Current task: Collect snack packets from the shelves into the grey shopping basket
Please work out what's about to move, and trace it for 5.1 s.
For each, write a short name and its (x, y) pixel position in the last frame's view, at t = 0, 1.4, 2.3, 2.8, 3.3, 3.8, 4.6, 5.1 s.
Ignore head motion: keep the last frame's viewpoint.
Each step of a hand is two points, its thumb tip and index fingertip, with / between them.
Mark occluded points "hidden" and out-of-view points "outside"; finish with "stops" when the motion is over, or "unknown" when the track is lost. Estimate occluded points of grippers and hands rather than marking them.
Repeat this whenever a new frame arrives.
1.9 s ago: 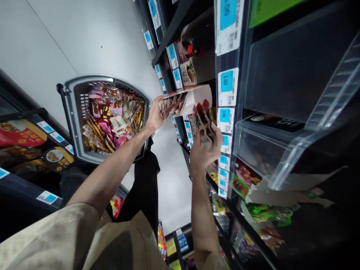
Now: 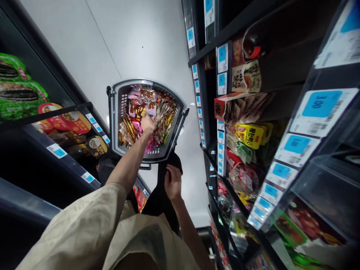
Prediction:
bunch of white and green snack packets: (150, 122) (91, 207) hidden hidden hidden outside outside outside
right hand: (170, 172)/(166, 168) (132, 201)/(145, 177) unknown

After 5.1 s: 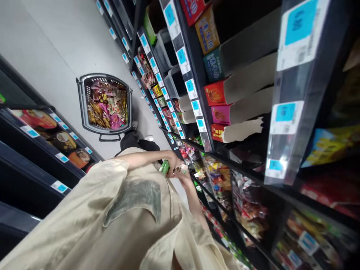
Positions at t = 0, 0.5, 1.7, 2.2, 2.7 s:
bunch of white and green snack packets: (173, 169) (192, 163) (188, 121) (188, 119) (189, 118)
green and white display carton: (187, 118) (186, 119) (180, 125) (184, 124) (185, 122)
left hand: (178, 171)/(184, 165) (182, 123)/(183, 126) (174, 132)/(176, 134) (178, 130)/(178, 132) (173, 130)/(178, 128)
right hand: (174, 172)/(176, 166) (190, 162)/(189, 158) (184, 120)/(188, 118) unknown

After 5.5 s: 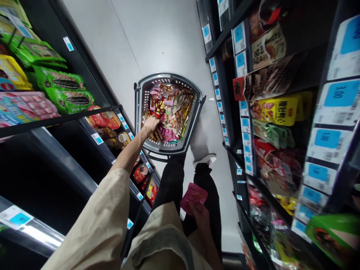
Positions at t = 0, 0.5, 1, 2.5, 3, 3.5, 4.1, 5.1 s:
bunch of pink snack packets: (193, 198) (191, 200) (190, 207) outside outside outside outside outside
left hand: (156, 122)/(157, 124) (161, 127)/(162, 129) (161, 127)/(162, 129) unknown
right hand: (189, 203)/(190, 201) (187, 204)/(188, 202) (185, 207)/(185, 205) outside unknown

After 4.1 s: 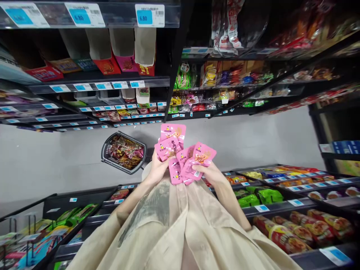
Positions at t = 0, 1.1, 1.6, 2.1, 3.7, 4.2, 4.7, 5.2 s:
bunch of pink snack packets: (183, 156) (185, 158) (220, 156) (211, 152) (178, 153) (170, 166) (163, 169) (175, 158)
left hand: (175, 157)/(166, 146) (167, 152)/(164, 141) (167, 146)/(160, 140) (156, 144)/(157, 141) (157, 148)/(162, 145) (164, 152)/(168, 151) unknown
right hand: (192, 166)/(192, 159) (199, 175)/(200, 167) (215, 159)/(214, 157) (213, 161)/(217, 153) (186, 154)/(183, 150) (180, 173)/(173, 168) (171, 182)/(162, 179) (179, 160)/(181, 154)

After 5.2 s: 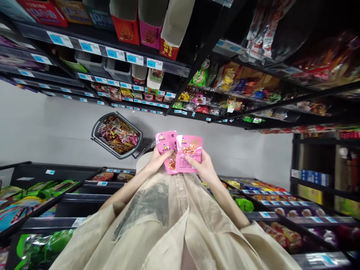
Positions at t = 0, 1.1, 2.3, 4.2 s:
bunch of pink snack packets: (180, 153) (199, 158) (198, 150) (151, 10)
pink display carton: (151, 26) (151, 26) (151, 26) (142, 47)
left hand: (173, 149)/(171, 145) (198, 161)/(193, 153) (201, 141)/(192, 128) (141, 60)/(147, 61)
right hand: (186, 156)/(187, 150) (205, 163)/(200, 153) (200, 148)/(192, 138) (132, 16)/(148, 0)

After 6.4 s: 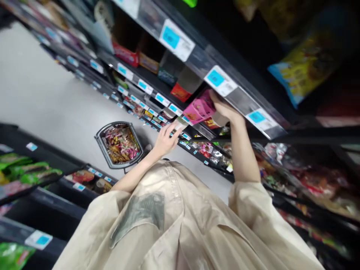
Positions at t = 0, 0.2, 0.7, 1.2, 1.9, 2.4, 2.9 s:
left hand: (175, 137)/(182, 128) (154, 162)/(156, 159) (142, 200)/(144, 198) (120, 208)/(123, 203) (133, 198)/(136, 197) (130, 195)/(134, 194) (127, 196)/(133, 195)
right hand: (213, 94)/(214, 94) (214, 115)/(218, 101) (162, 195)/(156, 195) (141, 165)/(139, 163) (135, 157)/(136, 153) (132, 157)/(135, 154) (128, 155)/(127, 154)

